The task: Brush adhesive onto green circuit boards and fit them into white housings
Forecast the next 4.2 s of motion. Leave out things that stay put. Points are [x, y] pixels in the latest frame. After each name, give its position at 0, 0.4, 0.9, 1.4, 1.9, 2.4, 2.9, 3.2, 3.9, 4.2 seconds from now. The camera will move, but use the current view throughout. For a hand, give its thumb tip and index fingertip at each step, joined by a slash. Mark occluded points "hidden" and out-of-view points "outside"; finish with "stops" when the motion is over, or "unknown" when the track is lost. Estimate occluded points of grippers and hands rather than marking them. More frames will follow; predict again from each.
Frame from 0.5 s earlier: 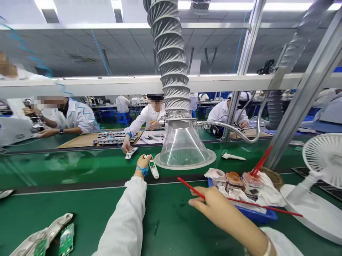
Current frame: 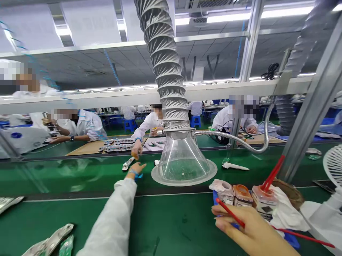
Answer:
red-handled brush: [232, 215] [247, 213] [213, 227] [204, 230] [204, 231] [213, 215] [212, 215] [219, 211] stops
white housing with green circuit board: [35, 250] outside outside outside outside [182, 240] [186, 220] [190, 215] [189, 229] [188, 224]
white housing with green circuit board: [55, 240] [64, 255] outside outside stops
right hand: [216, 219]/[212, 220] [229, 225]/[219, 211] [202, 234]/[198, 233] [197, 234]/[199, 243] [194, 236]/[195, 246] [199, 227]/[186, 227] [189, 220]/[188, 203] [195, 216]/[192, 197] [194, 215]/[195, 190] [195, 214]/[194, 192]

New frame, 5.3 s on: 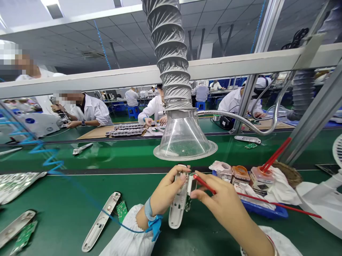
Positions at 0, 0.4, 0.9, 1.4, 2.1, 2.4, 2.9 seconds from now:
red-handled brush: [207, 186] [232, 182] [263, 205] [278, 165] [251, 173] [262, 180] [266, 189]
white housing with green circuit board: [179, 198] [135, 193] [124, 196] stops
left hand: [183, 176]/[188, 172] [146, 177]/[145, 176] unknown
right hand: [192, 189]/[194, 172] [213, 179]/[209, 174] [235, 188]/[222, 185] [250, 154]/[241, 167] [221, 161]/[222, 172] [226, 164]/[226, 177] [228, 171]/[227, 184]

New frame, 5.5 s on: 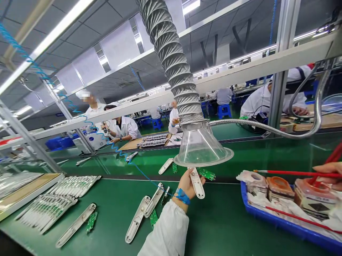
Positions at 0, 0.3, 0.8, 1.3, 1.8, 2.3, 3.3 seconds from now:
red-handled brush: hidden outside [333, 164] [276, 163] [293, 166] [303, 167] [309, 194]
white housing with green circuit board: [197, 182] [199, 182] [200, 181] [201, 182] [200, 182] [198, 182] [204, 190]
left hand: [192, 168]/[196, 171] [193, 170]/[197, 170] [192, 169]/[196, 168] [193, 169]/[198, 167] [193, 169]/[197, 167] [192, 168]/[196, 168] [202, 173]/[209, 175]

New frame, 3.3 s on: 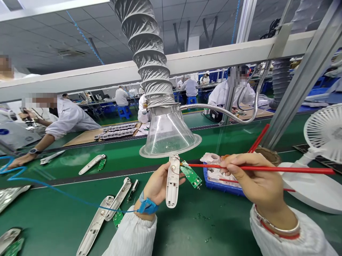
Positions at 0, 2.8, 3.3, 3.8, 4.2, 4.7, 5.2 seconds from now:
red-handled brush: [256, 169] [296, 150] [308, 146] [286, 142] [199, 170] [265, 162] [241, 179]
white housing with green circuit board: [173, 181] hidden [157, 171] [164, 178] [173, 187] [169, 184] [169, 184]
right hand: [229, 167]/[231, 164] [286, 149]/[279, 146] [285, 146]/[278, 147] [262, 149]/[261, 151] [189, 173]/[187, 177] [268, 151]/[255, 158] [241, 177]/[238, 176]

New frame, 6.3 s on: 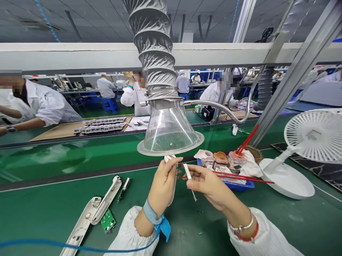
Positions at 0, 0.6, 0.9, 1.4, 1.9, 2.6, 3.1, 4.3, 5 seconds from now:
white housing with green circuit board: [170, 178] [170, 176] [168, 175] [170, 176] [170, 176] [172, 186] [175, 186] [177, 187] [171, 186]
left hand: [175, 165]/[181, 158] [172, 169]/[179, 165] [175, 181]/[179, 165] [170, 177]/[182, 164] [169, 172]/[179, 163] [175, 170]/[182, 162] [168, 172]/[164, 154] [178, 170]/[162, 153] [169, 163]/[164, 153]
right hand: [186, 184]/[181, 167] [179, 185]/[174, 172] [181, 183]/[175, 169] [181, 183]/[176, 168] [173, 186]/[177, 167] [183, 184]/[174, 171] [189, 183]/[177, 172] [184, 180]/[185, 166] [175, 213]/[169, 195]

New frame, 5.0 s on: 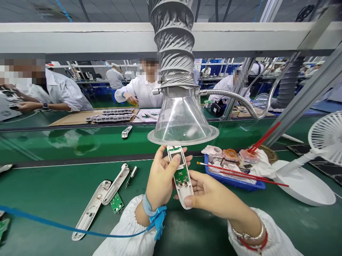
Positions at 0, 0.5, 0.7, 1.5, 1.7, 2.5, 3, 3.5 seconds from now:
white housing with green circuit board: [181, 177] [182, 176] [182, 176] [181, 174] [181, 172] [177, 173] [177, 174] [174, 170]
right hand: [184, 203]/[178, 185] [180, 179]/[177, 180] [180, 186]/[176, 180] [183, 182]/[180, 180] [182, 184]/[178, 178] [184, 182]/[183, 186] [184, 180]/[181, 183] [180, 174]/[177, 174]

